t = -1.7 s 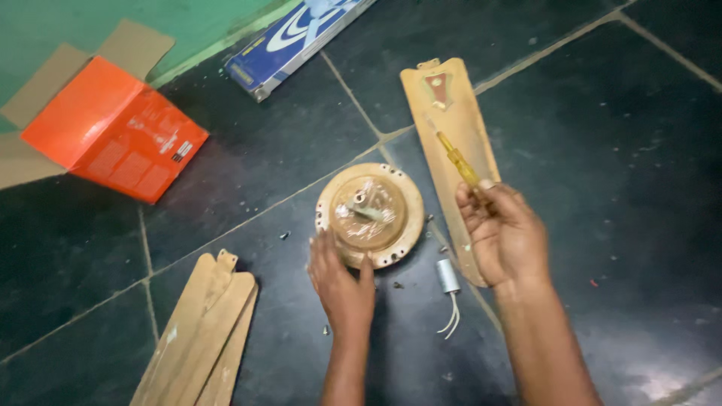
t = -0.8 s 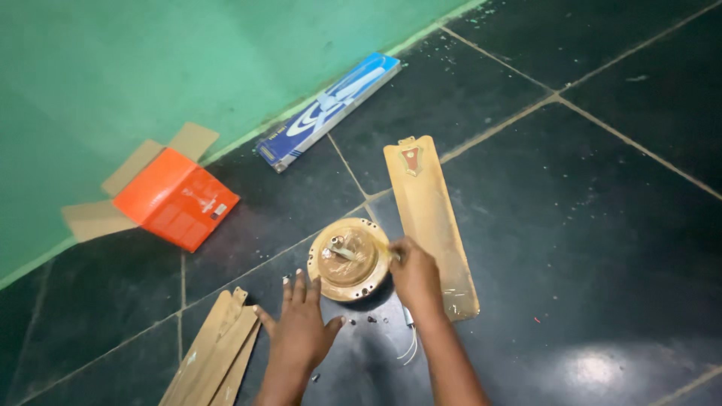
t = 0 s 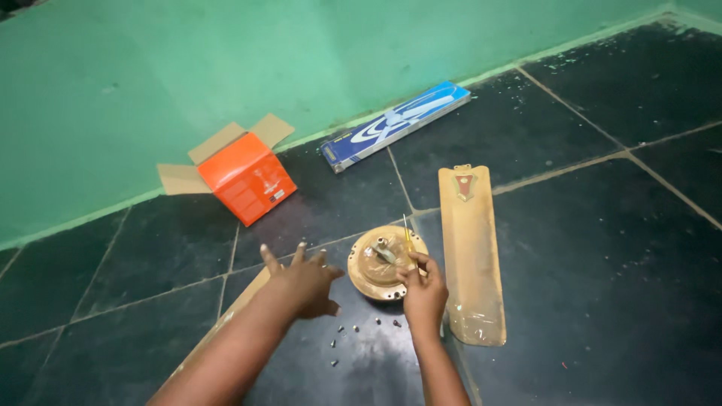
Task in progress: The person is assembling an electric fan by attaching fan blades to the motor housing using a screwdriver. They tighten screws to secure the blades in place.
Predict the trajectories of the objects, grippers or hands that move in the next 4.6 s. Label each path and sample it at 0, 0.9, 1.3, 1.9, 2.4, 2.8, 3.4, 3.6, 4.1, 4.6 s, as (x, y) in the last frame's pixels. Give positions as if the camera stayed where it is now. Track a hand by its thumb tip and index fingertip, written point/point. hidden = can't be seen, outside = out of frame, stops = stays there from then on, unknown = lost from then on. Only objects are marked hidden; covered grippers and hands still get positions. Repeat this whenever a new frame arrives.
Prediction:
yellow screwdriver: (411, 248) (419, 284) (431, 312) (425, 348) (438, 372) (441, 328) (391, 235) (389, 235) (386, 224) (372, 224)
left hand: (335, 316)/(342, 274) (236, 284)/(248, 244) (350, 284)/(347, 227) (364, 314)/(357, 264) (375, 338)/(357, 295) (378, 335)/(362, 298) (314, 301)/(312, 292) (324, 288)/(325, 281) (355, 273)/(363, 243) (371, 290)/(374, 261)
right hand: (414, 265)/(412, 252) (428, 309)/(423, 294) (446, 348)/(453, 321) (438, 369)/(441, 347) (447, 392)/(450, 363) (435, 342)/(435, 335) (381, 248)/(399, 238) (381, 243)/(397, 237) (383, 234)/(392, 225) (372, 233)/(382, 227)

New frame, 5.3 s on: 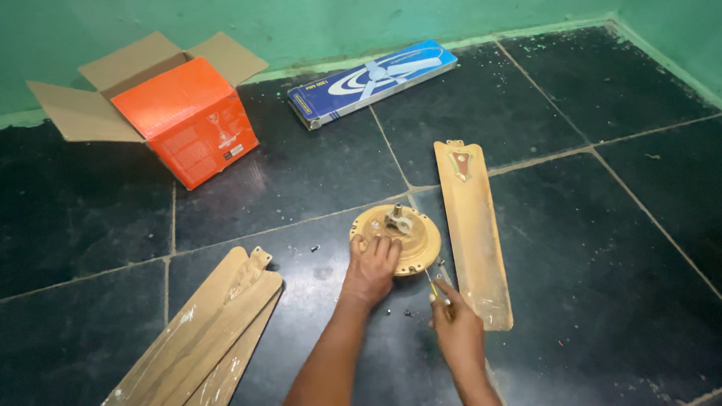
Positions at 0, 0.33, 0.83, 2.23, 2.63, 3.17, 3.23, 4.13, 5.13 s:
yellow screwdriver: (435, 293) (423, 297) (417, 301) (413, 300) (417, 293) (411, 299) (411, 300) (433, 294) (420, 299)
left hand: (387, 266)/(396, 239) (376, 274)/(390, 240) (374, 276)/(388, 241) (380, 260)/(390, 246) (382, 261)/(391, 250) (381, 276)/(391, 248) (381, 278)/(391, 248) (420, 239)/(419, 217) (382, 223)/(377, 224)
right hand: (436, 298)/(438, 282) (423, 304)/(424, 285) (418, 307)/(416, 292) (415, 300)/(413, 294) (419, 294)/(417, 290) (411, 306)/(405, 291) (411, 306)/(405, 292) (431, 302)/(431, 290) (416, 305)/(416, 294)

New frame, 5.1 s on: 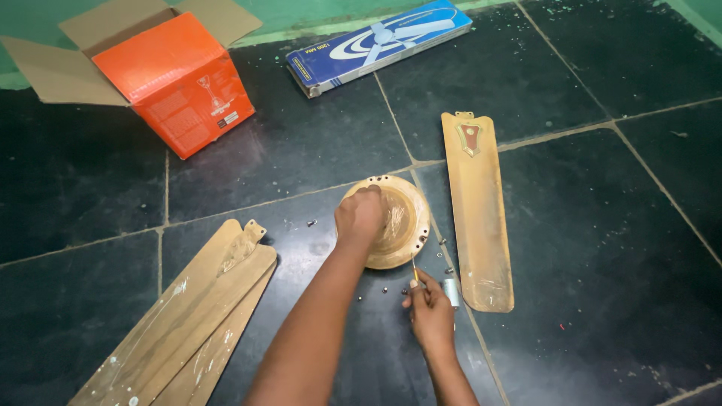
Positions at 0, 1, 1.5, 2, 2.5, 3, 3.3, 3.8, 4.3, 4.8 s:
yellow screwdriver: (416, 276) (429, 285) (426, 281) (425, 292) (422, 285) (420, 284) (421, 283) (441, 279) (423, 277) (418, 272)
round beige fan motor housing: (384, 222) (381, 226) (371, 234) stops
left hand: (380, 197)/(376, 197) (383, 224)/(396, 213) (377, 235)/(388, 230) (377, 238)/(385, 234) (376, 237)/(387, 231) (376, 239)/(387, 232) (379, 241)/(390, 231) (380, 239)/(386, 233) stops
right hand: (412, 282)/(413, 270) (421, 298)/(428, 278) (416, 299)/(425, 275) (426, 303)/(424, 285) (426, 294)/(424, 278) (425, 293)/(421, 280) (423, 289)/(421, 278) (438, 282)/(437, 270) (422, 283)/(423, 270) (420, 285)/(420, 269)

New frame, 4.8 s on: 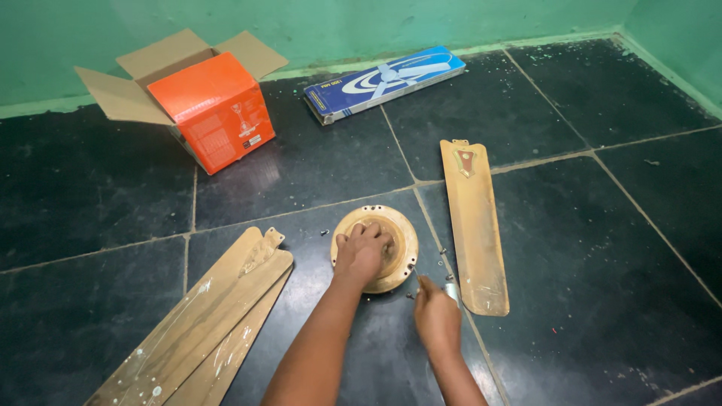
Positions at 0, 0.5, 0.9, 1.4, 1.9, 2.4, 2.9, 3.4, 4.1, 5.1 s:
left hand: (381, 250)/(390, 246) (383, 250)/(390, 248) (381, 252)/(389, 248) (376, 253)/(388, 249) (376, 253)/(387, 247) (380, 256)/(389, 250) (379, 256)/(388, 251) (383, 269)/(389, 251) (378, 265)/(390, 247) (391, 252)/(393, 249)
right hand: (422, 291)/(422, 277) (422, 289)/(421, 272) (430, 286)/(430, 270) (437, 285)/(428, 285) (427, 288)/(427, 276) (423, 289)/(423, 275) (427, 290)/(423, 276) (436, 292)/(427, 280) (427, 293)/(422, 278) (418, 287)/(417, 275)

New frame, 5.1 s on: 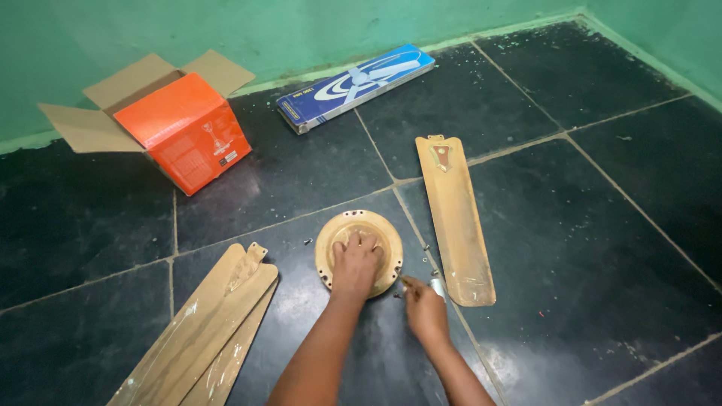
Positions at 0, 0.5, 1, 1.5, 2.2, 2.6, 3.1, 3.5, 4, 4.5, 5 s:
right hand: (407, 290)/(406, 279) (420, 287)/(419, 275) (411, 286)/(412, 273) (408, 282)/(408, 269) (409, 284)/(407, 269) (423, 282)/(408, 273) (425, 286)/(413, 278) (425, 289)/(410, 280) (428, 287)/(411, 282) (432, 291)/(416, 280) (417, 297)/(408, 284)

